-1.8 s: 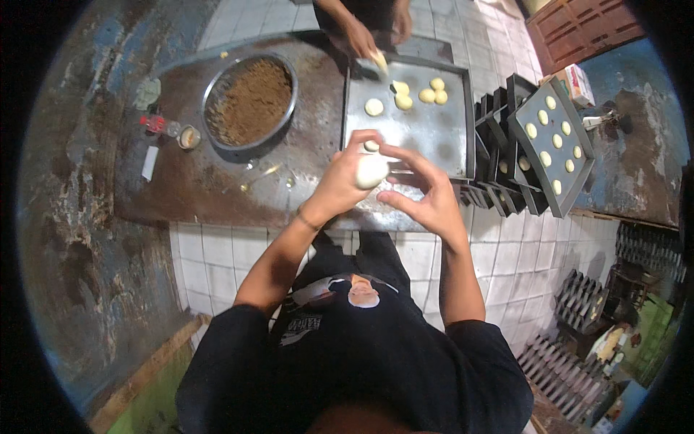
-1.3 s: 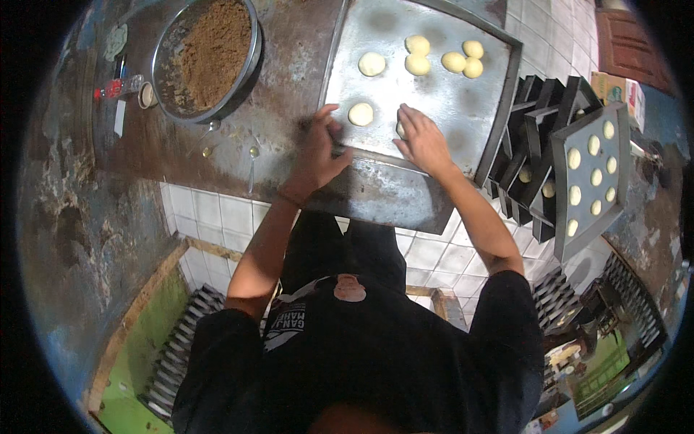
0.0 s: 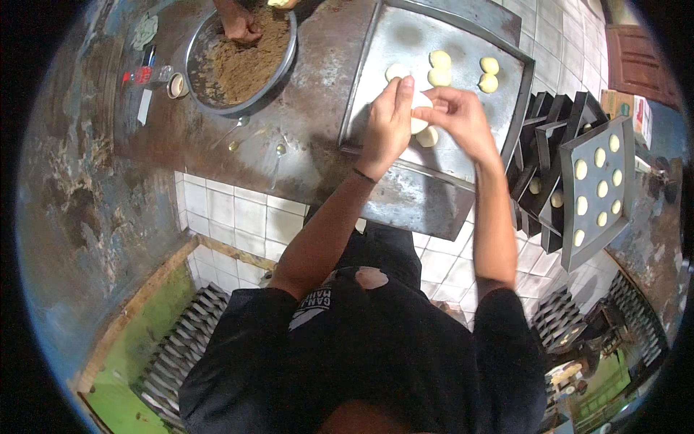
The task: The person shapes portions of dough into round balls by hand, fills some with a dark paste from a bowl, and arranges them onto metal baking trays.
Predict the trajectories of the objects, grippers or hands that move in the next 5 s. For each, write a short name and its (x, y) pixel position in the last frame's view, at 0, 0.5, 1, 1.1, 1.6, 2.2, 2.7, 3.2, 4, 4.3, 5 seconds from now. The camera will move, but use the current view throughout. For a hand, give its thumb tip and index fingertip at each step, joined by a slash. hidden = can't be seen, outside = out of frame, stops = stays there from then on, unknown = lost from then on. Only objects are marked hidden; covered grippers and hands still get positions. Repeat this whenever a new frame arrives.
pale dough ball: (419, 111) (244, 123) (189, 157) (185, 160) (200, 109) (178, 120) (201, 119) (409, 122) (488, 168) (481, 156) hidden
left hand: (402, 82)/(409, 87) (201, 99)/(230, 93) (202, 156)/(198, 146) (198, 160)/(196, 152) (207, 111)/(205, 100) (184, 151)/(194, 109) (186, 100)/(217, 85) (456, 151)/(458, 123) (488, 177)/(495, 147) (468, 157)/(473, 115) (462, 176)/(484, 161)
right hand: (415, 112)/(417, 103) (232, 100)/(236, 104) (255, 89)/(260, 88) (254, 88)/(260, 87) (185, 105)/(184, 94) (178, 134)/(189, 113) (187, 135)/(191, 99) (421, 121)/(424, 90) (480, 179)/(490, 157) (475, 161)/(483, 150) (499, 209)/(500, 201)

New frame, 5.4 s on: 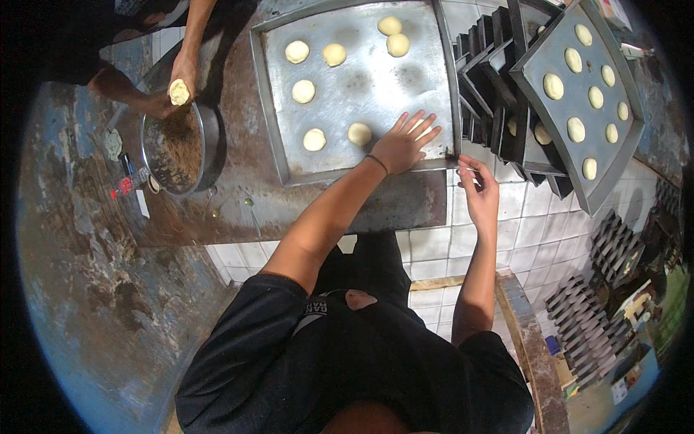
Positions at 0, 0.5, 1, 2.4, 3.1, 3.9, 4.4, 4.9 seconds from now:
pale dough ball: (397, 44) (397, 44) (313, 110) (167, 215) (151, 233) (185, 236) (210, 232) (213, 238)
left hand: (424, 156)/(440, 128) (424, 150)/(439, 121) (264, 130)/(285, 115) (174, 214)/(172, 208) (175, 236)/(172, 212) (174, 225)/(196, 208) (197, 211)/(216, 185) (249, 247)/(208, 215)
right hand: (462, 169)/(462, 159) (418, 75)/(429, 56) (324, 111)/(325, 103) (184, 135)/(186, 130) (157, 252)/(138, 227) (188, 230)/(185, 211) (209, 234)/(197, 207) (238, 217)/(234, 176)

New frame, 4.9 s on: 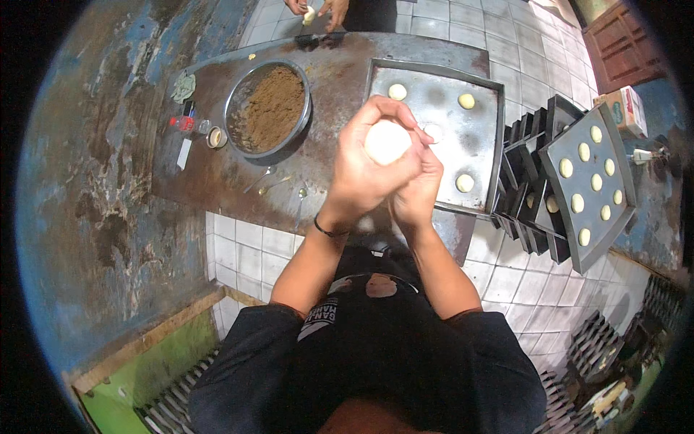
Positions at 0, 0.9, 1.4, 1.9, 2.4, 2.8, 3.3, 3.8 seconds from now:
pale dough ball: (387, 142) (476, 144) (472, 144) stops
pale dough ball: (466, 101) (466, 101) (466, 101) (461, 107) (310, 137) (237, 172) (224, 179) (226, 165)
left hand: (418, 155)/(411, 122) (471, 166)/(466, 122) (370, 186)/(357, 153) (374, 165)/(365, 145) (296, 125)/(318, 139) (255, 173)/(247, 155) (232, 181)/(232, 175) (237, 167)/(237, 162)
right hand: (394, 147)/(394, 127) (475, 149)/(479, 139) (452, 144)/(468, 129) (465, 110)/(465, 106) (310, 139)/(316, 139) (233, 148)/(248, 153) (282, 122)/(285, 110) (273, 111)/(276, 106)

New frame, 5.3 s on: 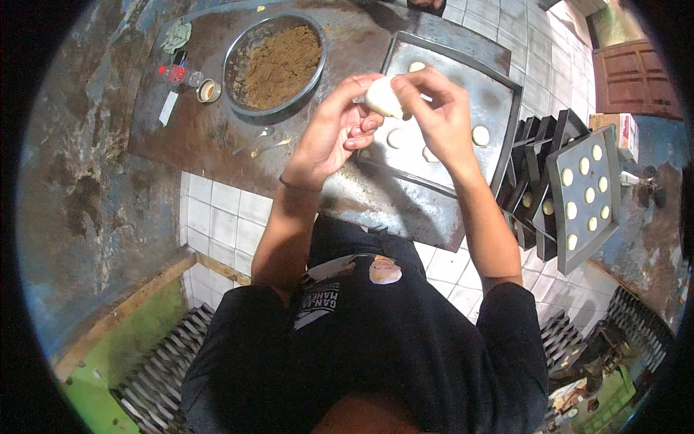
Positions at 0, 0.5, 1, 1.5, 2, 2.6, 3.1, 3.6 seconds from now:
pale dough ball: (386, 97) (467, 114) (460, 107) (462, 84) (456, 82) (456, 82) hidden hidden
left hand: (363, 77)/(384, 82) (492, 131)/(487, 105) (470, 121)/(467, 80) (418, 121)/(405, 73) (293, 218)/(272, 199) (308, 312)/(301, 313) (314, 341)/(321, 340) (322, 347)/(333, 343)
right hand: (392, 90)/(390, 80) (451, 115)/(454, 100) (465, 150)/(459, 130) (457, 87)/(462, 79) (497, 72)/(483, 66) (362, 168)/(346, 165) (237, 293)/(247, 289) (268, 297)/(274, 287)

